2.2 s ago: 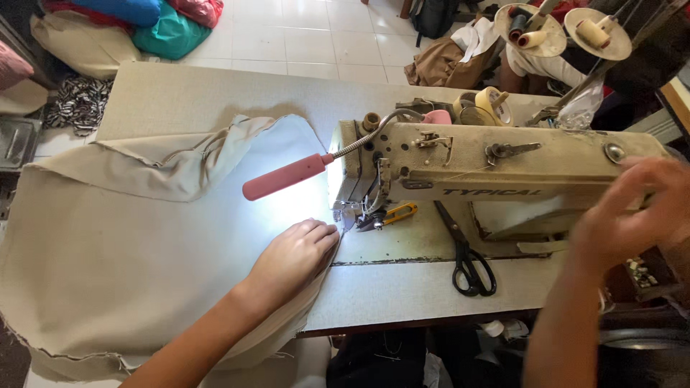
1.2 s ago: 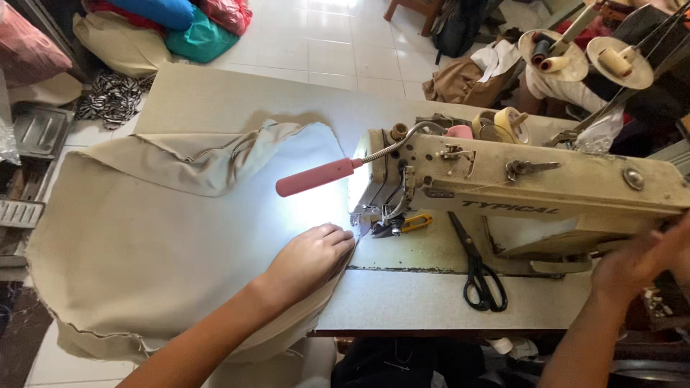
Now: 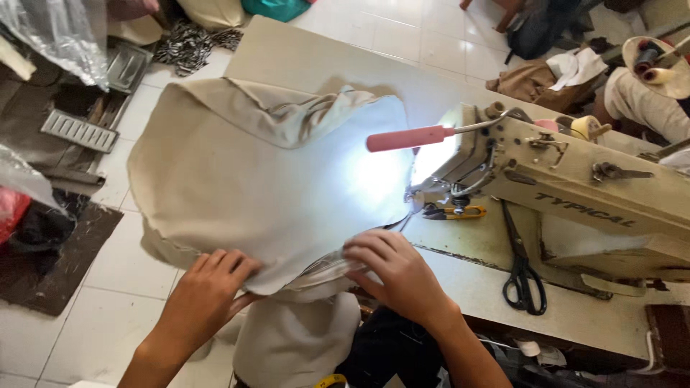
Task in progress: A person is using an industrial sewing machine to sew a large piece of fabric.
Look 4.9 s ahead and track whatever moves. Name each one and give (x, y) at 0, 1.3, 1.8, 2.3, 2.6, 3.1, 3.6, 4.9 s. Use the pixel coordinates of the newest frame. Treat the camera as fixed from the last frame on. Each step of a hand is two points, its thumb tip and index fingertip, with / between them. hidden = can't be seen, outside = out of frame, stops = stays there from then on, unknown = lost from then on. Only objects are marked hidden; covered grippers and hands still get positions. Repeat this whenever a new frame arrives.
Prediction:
large beige fabric piece: (272, 194) (294, 219) (288, 218) (289, 210) (281, 206) (281, 200) (269, 200) (272, 199)
yellow thread snips: (457, 212) (457, 212) (457, 212) (457, 212) (457, 212) (457, 212) (456, 215) (431, 203)
right hand: (349, 269)/(349, 257) (385, 287)/(381, 284) (383, 301)/(375, 300) (381, 300)/(378, 298) (377, 292)/(368, 292) (383, 286)/(389, 270) (448, 221)/(455, 212) (423, 202)/(432, 199)

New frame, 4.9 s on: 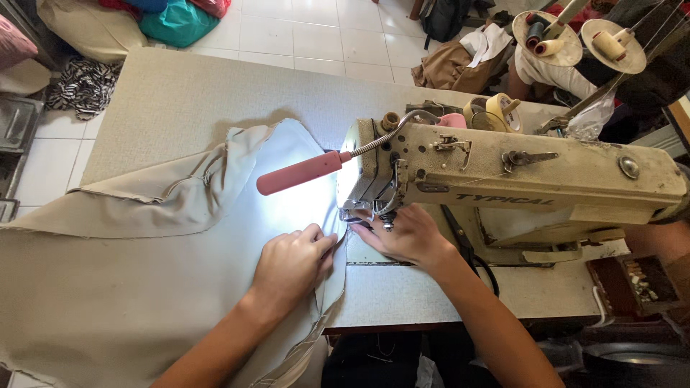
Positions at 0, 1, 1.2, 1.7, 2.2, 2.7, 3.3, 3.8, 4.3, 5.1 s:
yellow thread snips: (362, 222) (361, 224) (364, 229) (358, 232) (355, 232) (354, 232) (363, 237) (355, 242) (355, 243) (405, 241)
left hand: (329, 252)/(330, 245) (327, 255)/(332, 246) (327, 257)/(331, 247) (322, 259)/(337, 241) (322, 257)/(335, 245) (320, 258)/(336, 245) (318, 259)/(333, 248) (328, 260)/(337, 251) (330, 260)/(337, 251) (335, 263)/(333, 261)
right hand: (353, 224)/(363, 217) (362, 229)/(370, 224) (364, 237)/(366, 227) (358, 234)/(365, 226) (357, 235)/(362, 225) (354, 236)/(361, 224) (360, 241)/(373, 236) (353, 247)/(364, 242) (353, 249)/(367, 249) (342, 282)/(344, 269)

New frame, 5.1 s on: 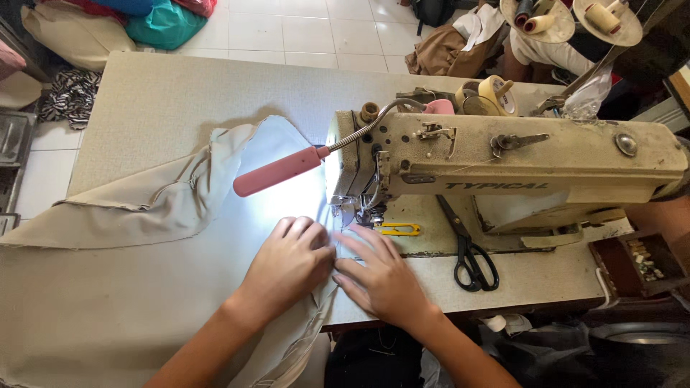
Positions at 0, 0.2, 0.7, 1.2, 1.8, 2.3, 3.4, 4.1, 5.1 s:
left hand: (328, 257)/(325, 255) (328, 255)/(322, 255) (328, 283)/(320, 238) (335, 290)/(332, 246) (329, 278)/(334, 236) (328, 264)/(329, 233) (330, 252)/(328, 250) (330, 248)/(324, 237) (329, 242)/(324, 231)
right hand: (335, 275)/(336, 262) (336, 276)/(336, 263) (335, 275)/(338, 267) (340, 279)/(340, 264) (341, 271)/(340, 258) (343, 260)/(339, 249) (349, 253)/(338, 245) (352, 255)/(333, 244) (348, 254)/(332, 236)

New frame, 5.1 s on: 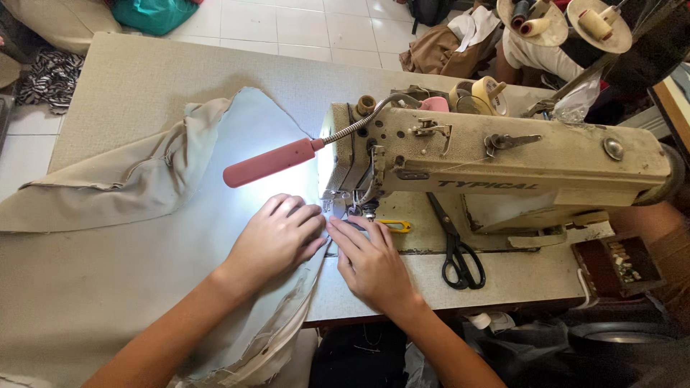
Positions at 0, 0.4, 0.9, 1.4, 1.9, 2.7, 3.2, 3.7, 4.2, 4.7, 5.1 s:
large beige fabric piece: (156, 248) (154, 248) (169, 242) (193, 233) (150, 248) (156, 247) (158, 249) (160, 244) (161, 240) stops
yellow thread snips: (389, 225) (389, 225) (389, 225) (389, 225) (389, 225) (389, 225) (389, 225) (389, 225) (385, 218) (339, 213) (337, 213)
sewing machine handwheel: (671, 175) (671, 175) (686, 168) outside hidden hidden hidden hidden hidden hidden hidden
left hand: (323, 237)/(318, 225) (323, 235)/(321, 221) (336, 243)/(329, 226) (337, 257)/(329, 236) (290, 340)/(269, 322) (307, 347)/(285, 346) (294, 282)/(298, 279) (323, 248)/(313, 247) (319, 245)/(312, 246) stops
right hand: (342, 249)/(326, 230) (343, 249)/(327, 227) (627, 160)/(683, 146) (633, 225)/(665, 202) (331, 296)/(320, 281) (320, 302)/(317, 297) (318, 309)/(305, 297) (333, 302)/(323, 293) (373, 223)/(382, 220) (346, 217)/(350, 210) (340, 215)/(342, 209)

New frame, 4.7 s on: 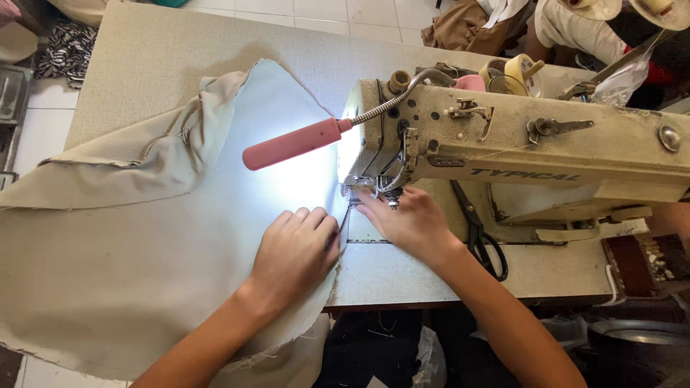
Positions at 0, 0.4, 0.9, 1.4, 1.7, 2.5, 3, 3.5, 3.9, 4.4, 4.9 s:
yellow thread snips: (357, 203) (355, 202) (352, 214) (353, 217) (355, 221) (371, 220) (402, 218) stops
left hand: (335, 235)/(329, 234) (333, 235)/(327, 236) (335, 235)/(329, 237) (336, 235)/(329, 238) (334, 236)/(328, 238) (333, 244)/(328, 245) (315, 280)/(320, 290) (343, 256)/(338, 232) (356, 258)/(348, 218) (358, 257)/(352, 216) (359, 244)/(354, 202)
right hand: (363, 206)/(368, 199) (358, 204)/(360, 198) (358, 223)/(360, 213) (359, 223)/(364, 217) (359, 227)/(368, 220) (369, 237)/(378, 227) (344, 266)/(332, 249) (335, 280)/(334, 268) (339, 284)/(340, 275) (347, 279)/(341, 271) (347, 264)/(340, 253)

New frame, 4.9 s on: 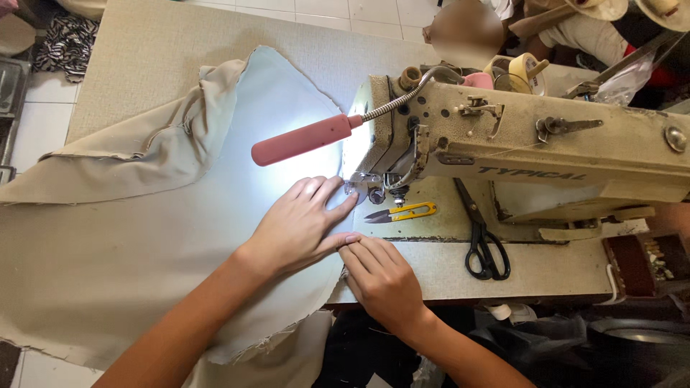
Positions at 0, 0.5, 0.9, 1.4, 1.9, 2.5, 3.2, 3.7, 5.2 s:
yellow thread snips: (403, 212) (403, 212) (403, 212) (403, 212) (391, 215) (362, 212) (355, 213) (354, 218) (358, 233)
left hand: (360, 238)/(355, 196) (362, 235)/(359, 193) (361, 245)/(357, 206) (352, 265)/(347, 234) (340, 231)/(332, 228) (337, 224)/(331, 227) (342, 228)/(336, 231) (342, 229)/(336, 232) (347, 282)/(327, 260)
right hand: (348, 257)/(341, 247) (351, 256)/(343, 242) (465, 233)/(468, 219) (689, 189)/outside (388, 223)/(392, 206) (363, 220)/(367, 209) (362, 218)/(364, 214) (359, 225)/(367, 221) (354, 240)/(370, 236)

